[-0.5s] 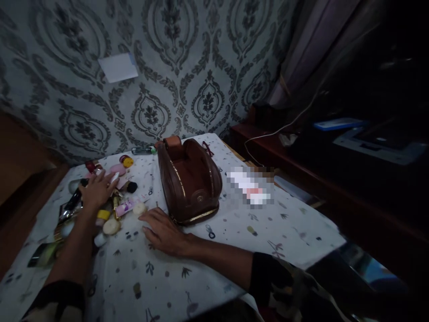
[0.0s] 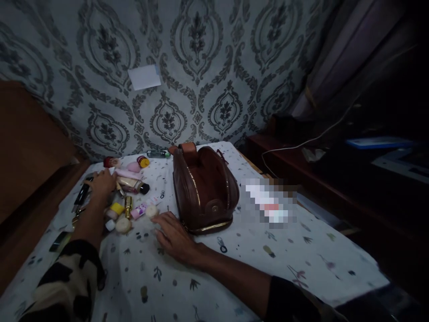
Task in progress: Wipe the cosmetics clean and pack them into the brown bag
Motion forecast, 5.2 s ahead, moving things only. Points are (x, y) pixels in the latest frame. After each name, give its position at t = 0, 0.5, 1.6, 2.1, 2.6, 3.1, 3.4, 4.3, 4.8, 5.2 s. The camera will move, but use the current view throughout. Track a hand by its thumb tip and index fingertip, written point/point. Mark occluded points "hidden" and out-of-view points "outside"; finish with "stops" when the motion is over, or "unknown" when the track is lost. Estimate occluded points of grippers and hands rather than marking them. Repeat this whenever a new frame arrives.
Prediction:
red cream jar with metallic lid: (111, 162) (111, 162) hidden hidden hidden (129, 156) (152, 175) (157, 184) stops

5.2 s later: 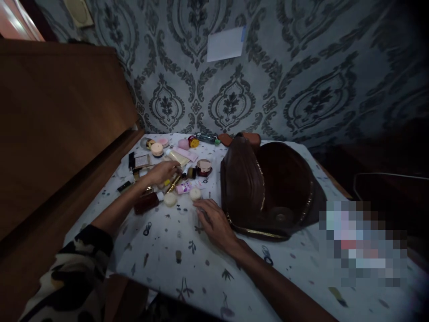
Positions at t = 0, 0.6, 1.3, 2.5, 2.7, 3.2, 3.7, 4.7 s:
white wipe: hidden hidden hidden (109, 169) (106, 186) hidden hidden hidden
left hand: (174, 168)/(178, 166) (123, 163)/(122, 165) (128, 182)/(125, 185) (102, 168)/(100, 168) (101, 180)/(105, 174) (126, 195)/(122, 189) (135, 180)/(131, 174) (213, 171)/(211, 161)

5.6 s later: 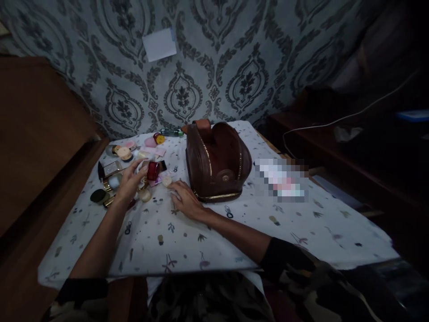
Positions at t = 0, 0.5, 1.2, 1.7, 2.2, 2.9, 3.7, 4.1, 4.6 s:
red cream jar with metallic lid: (153, 171) (144, 177) (142, 178) (166, 190) (171, 189) (165, 192) (172, 185) (175, 184) (170, 183)
white wipe: (141, 168) (132, 178) (131, 181) (159, 176) (169, 177) (156, 190) (157, 194) (156, 186) (157, 192)
left hand: (149, 165)/(148, 158) (138, 171)/(141, 165) (134, 172)/(140, 166) (162, 190)/(166, 175) (162, 191)/(172, 183) (164, 189)/(165, 190) (162, 192)/(158, 186) (161, 193)/(166, 183) (158, 190)/(158, 183)
right hand: (172, 195)/(167, 190) (166, 186)/(163, 179) (165, 188)/(160, 175) (159, 201)/(167, 181) (164, 195)/(168, 186) (163, 204)/(166, 182) (165, 195)/(177, 178) (168, 193)/(177, 181) (172, 186)/(173, 180)

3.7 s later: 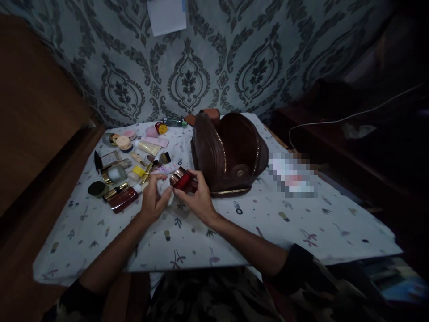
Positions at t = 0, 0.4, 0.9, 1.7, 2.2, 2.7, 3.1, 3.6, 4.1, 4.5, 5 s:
red cream jar with metallic lid: (182, 180) (185, 178) (181, 177) (181, 182) (186, 187) (185, 186) (181, 185) (181, 184) (183, 183) (178, 183) (178, 181)
white wipe: (164, 189) (164, 181) (164, 186) (168, 190) (172, 179) (172, 186) (167, 184) (167, 186) (164, 178) (163, 184) (162, 183)
left hand: (170, 186)/(166, 180) (169, 188)/(176, 177) (166, 184)/(166, 177) (167, 189)/(171, 175) (177, 196)/(183, 181) (177, 192)/(179, 180) (177, 189)/(169, 170) (178, 190)/(174, 170) (178, 191)/(176, 176) (175, 187)/(169, 170) (173, 185)/(168, 170)
right hand: (174, 190)/(185, 172) (177, 188)/(186, 175) (184, 181)/(183, 174) (180, 187)/(178, 179) (187, 177)/(179, 181) (186, 173)/(178, 180) (185, 174)/(179, 175) (188, 171)/(179, 175) (188, 172)/(179, 176) (186, 173)/(178, 174) (185, 173)/(178, 172)

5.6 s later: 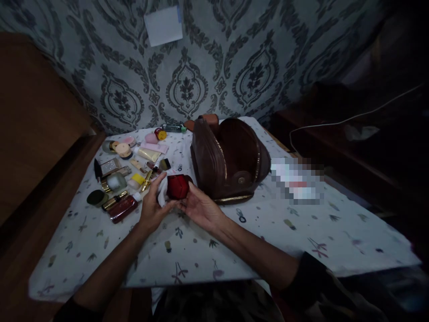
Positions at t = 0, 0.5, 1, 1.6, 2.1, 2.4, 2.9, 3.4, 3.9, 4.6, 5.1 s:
red cream jar with metallic lid: (178, 187) (178, 182) (178, 183) (184, 181) (188, 182) (181, 191) (180, 195) (177, 198) (178, 198) (187, 201) (174, 209)
white wipe: (163, 191) (160, 186) (160, 188) (167, 189) (176, 189) (165, 195) (165, 197) (166, 210) (171, 200) (177, 186) (168, 191)
left hand: (179, 198)/(165, 173) (172, 192)/(163, 173) (172, 191)/(164, 174) (173, 199)/(173, 177) (177, 203)/(186, 185) (171, 195)/(175, 177) (172, 195)/(173, 176) (162, 186)/(172, 185) (167, 187)/(176, 183) (180, 208)/(190, 191) (171, 191)/(173, 179)
right hand: (186, 182)/(181, 180) (186, 181)/(183, 178) (184, 185)/(183, 177) (188, 177)/(183, 180) (184, 185)/(181, 183) (172, 203)/(174, 184) (172, 206)/(179, 185) (167, 211)/(175, 182) (167, 211)/(176, 184) (176, 209)/(181, 198) (165, 221)/(169, 191)

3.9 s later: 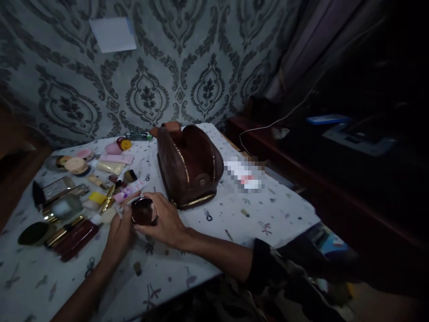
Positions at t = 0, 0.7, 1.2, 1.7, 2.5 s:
red cream jar with metallic lid: (143, 211) (154, 211) (140, 224) (136, 228) (211, 149)
white wipe: (136, 214) (142, 198) (132, 205) hidden hidden
left hand: (129, 202)/(142, 194) (147, 221)/(155, 201) (134, 205)/(137, 191) (127, 200)/(134, 208) (168, 168)/(174, 154)
right hand: (132, 228)/(141, 196) (143, 223)/(148, 210) (131, 239)/(132, 205) (125, 252)/(128, 206) (201, 152)/(202, 141)

